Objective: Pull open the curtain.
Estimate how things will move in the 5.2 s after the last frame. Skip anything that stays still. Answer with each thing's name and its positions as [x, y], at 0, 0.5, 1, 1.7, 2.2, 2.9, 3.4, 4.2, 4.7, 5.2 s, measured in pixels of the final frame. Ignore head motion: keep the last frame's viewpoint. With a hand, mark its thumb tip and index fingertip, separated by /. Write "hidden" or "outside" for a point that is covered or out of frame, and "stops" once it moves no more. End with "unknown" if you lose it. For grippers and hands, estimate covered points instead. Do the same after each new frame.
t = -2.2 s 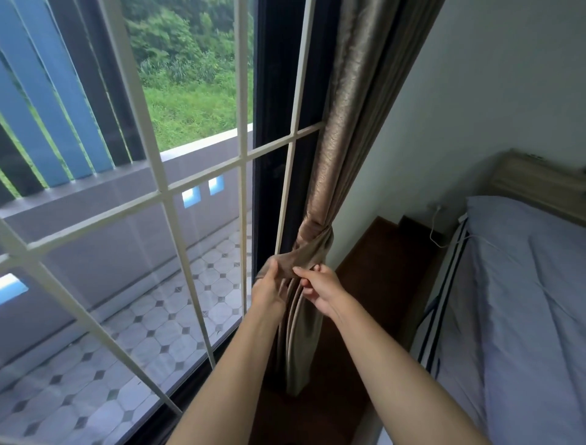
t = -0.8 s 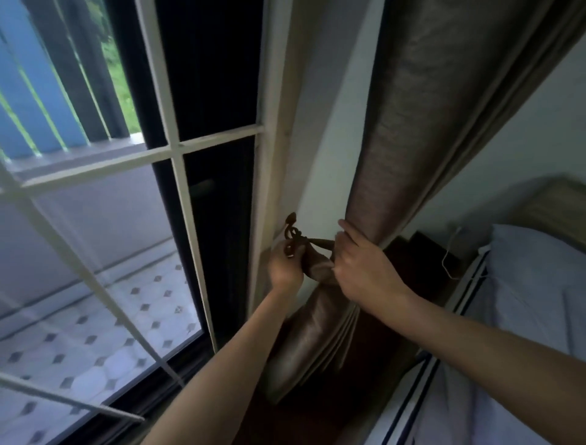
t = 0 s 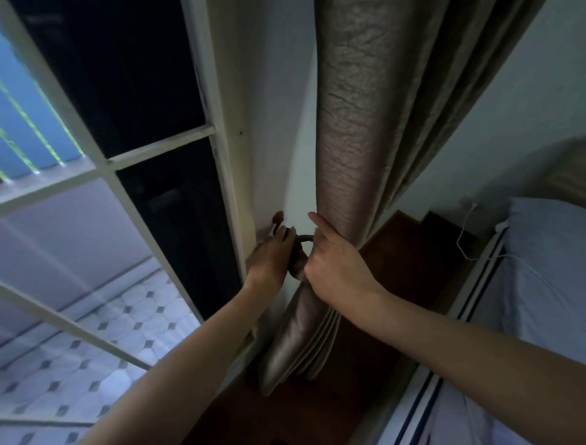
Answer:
brown pleated curtain: [359, 165] [347, 169] [298, 186] [298, 186] [298, 186] [261, 191] [260, 169] [260, 169] [268, 180] [269, 190]
brown fabric curtain tieback: [299, 259] [293, 265] [306, 289] [279, 289] [267, 291] [265, 286] [278, 288] [271, 292] stops
left hand: [286, 253]/[289, 223] [290, 259]/[300, 237] [288, 291]/[285, 280] [266, 280]/[261, 273] [243, 270]/[234, 279] [242, 303]/[240, 315] [265, 289]/[254, 280] [250, 282]/[246, 283] [256, 306]/[248, 306] [245, 308]/[242, 308]
right hand: [322, 261]/[337, 263] [310, 265]/[309, 262] [328, 280]/[327, 255] [292, 277]/[297, 261] [289, 266]/[287, 269] [283, 303]/[281, 299] [295, 265]/[293, 276] [293, 258]/[283, 256] [285, 296]/[285, 276] [288, 308]/[289, 311]

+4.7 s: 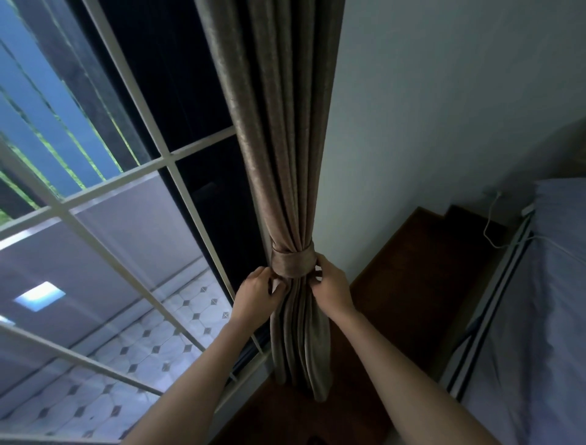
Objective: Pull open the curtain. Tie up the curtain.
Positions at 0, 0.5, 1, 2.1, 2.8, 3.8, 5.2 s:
brown pleated curtain: [286, 170] [287, 178] [301, 218] hidden hidden hidden hidden
left hand: [283, 282]/[277, 283] [274, 284]/[271, 285] [143, 422]/[131, 401] unknown
right hand: [308, 273]/[307, 256] [312, 285]/[313, 289] [174, 442]/[189, 382] unknown

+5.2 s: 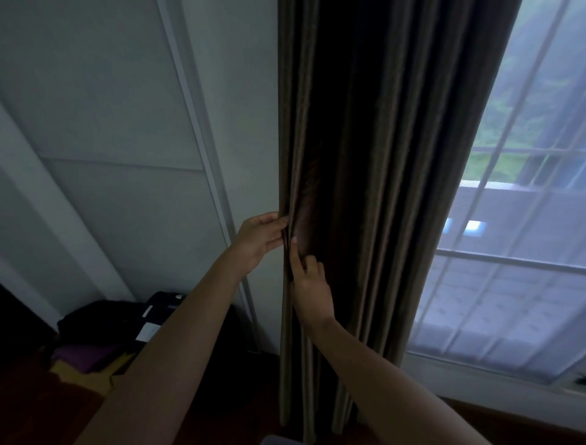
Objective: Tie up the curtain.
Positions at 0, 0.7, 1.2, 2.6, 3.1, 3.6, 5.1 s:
brown pleated curtain: [366, 184] [350, 182] [360, 175] [366, 179] [356, 178] [367, 184] [369, 173]
left hand: [289, 222]/[292, 219] [290, 228]/[293, 220] [291, 227]/[285, 224] [304, 223]/[308, 219] [303, 221]/[306, 214] [313, 230]/[311, 233] [311, 234]/[318, 229]
right hand: [302, 290]/[297, 242] [364, 153]/[367, 111] [341, 227]/[350, 184] [316, 281]/[310, 243] [385, 188]/[385, 137] [335, 270]/[341, 229] [387, 203]/[387, 184]

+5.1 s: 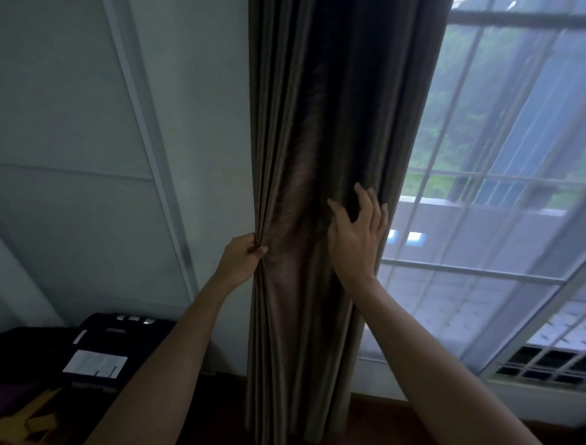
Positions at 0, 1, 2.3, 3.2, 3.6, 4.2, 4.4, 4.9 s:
brown pleated curtain: [320, 188] [322, 196] [318, 192] [308, 200] [309, 201] [327, 213] [324, 214] [314, 221]
left hand: [265, 247]/[271, 241] [272, 250]/[280, 244] [273, 248]/[272, 249] [281, 249]/[284, 251] [289, 254]/[294, 255] [322, 244]/[313, 254] [320, 243]/[308, 255] [308, 253]/[304, 257]
right hand: [335, 217]/[335, 198] [285, 297]/[283, 257] [349, 224]/[359, 197] [298, 302]/[302, 264] [296, 306]/[290, 269] [309, 294]/[318, 280] [293, 289]/[313, 278] [306, 303]/[304, 285]

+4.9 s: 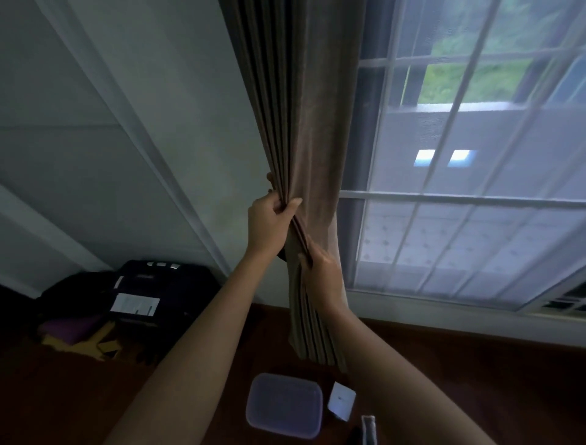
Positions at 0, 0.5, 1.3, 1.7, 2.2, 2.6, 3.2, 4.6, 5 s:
brown pleated curtain: [307, 156] [301, 146] [288, 134] [304, 136] [306, 143] [306, 145] [311, 162] [298, 157] [307, 149]
brown fabric curtain tieback: [282, 255] [282, 255] [282, 255] [282, 255] [282, 255] [269, 234] [272, 238] [302, 248] [313, 247]
left hand: [297, 199]/[294, 203] [288, 222]/[275, 205] [294, 218]/[285, 204] [306, 220]/[307, 206] [301, 223]/[305, 215] [266, 223]/[270, 211] [280, 227]/[273, 229] [291, 239]/[268, 229] [301, 240]/[285, 228]
right hand: [303, 254]/[303, 233] [309, 227]/[323, 196] [290, 209]/[291, 194] [306, 205]/[305, 187] [302, 210]/[314, 192] [299, 203]/[309, 208] [307, 208]/[313, 201] [302, 227]/[307, 201] [303, 224]/[314, 205]

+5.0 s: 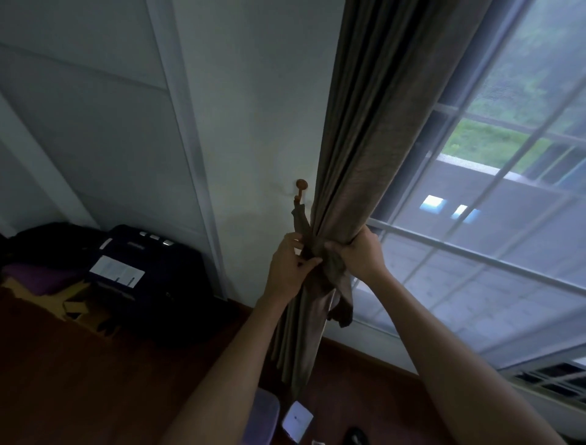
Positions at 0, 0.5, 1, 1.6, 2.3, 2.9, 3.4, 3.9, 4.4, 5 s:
brown pleated curtain: [353, 170] [353, 178] [351, 172] [346, 171] [338, 171] [329, 170] [330, 168] [344, 163] [350, 157] [347, 162]
brown fabric curtain tieback: [333, 266] [340, 278] [346, 272] [339, 269] [331, 251] [338, 235] [315, 245] [316, 245] [307, 229] [292, 237]
left hand: [322, 256]/[307, 240] [343, 251]/[319, 217] [345, 247]/[326, 232] [335, 241]/[323, 236] [328, 236]/[312, 236] [324, 239]/[319, 237] [302, 200]/[307, 202] [307, 225]/[303, 227] [279, 233]/[279, 225] [271, 261]/[272, 251]
right hand: [327, 241]/[342, 225] [327, 243]/[342, 220] [335, 248]/[351, 223] [343, 252]/[339, 243] [348, 240]/[347, 243] [306, 243]/[324, 225] [310, 243]/[326, 229] [314, 245]/[328, 229] [313, 246]/[328, 227] [314, 247]/[334, 234]

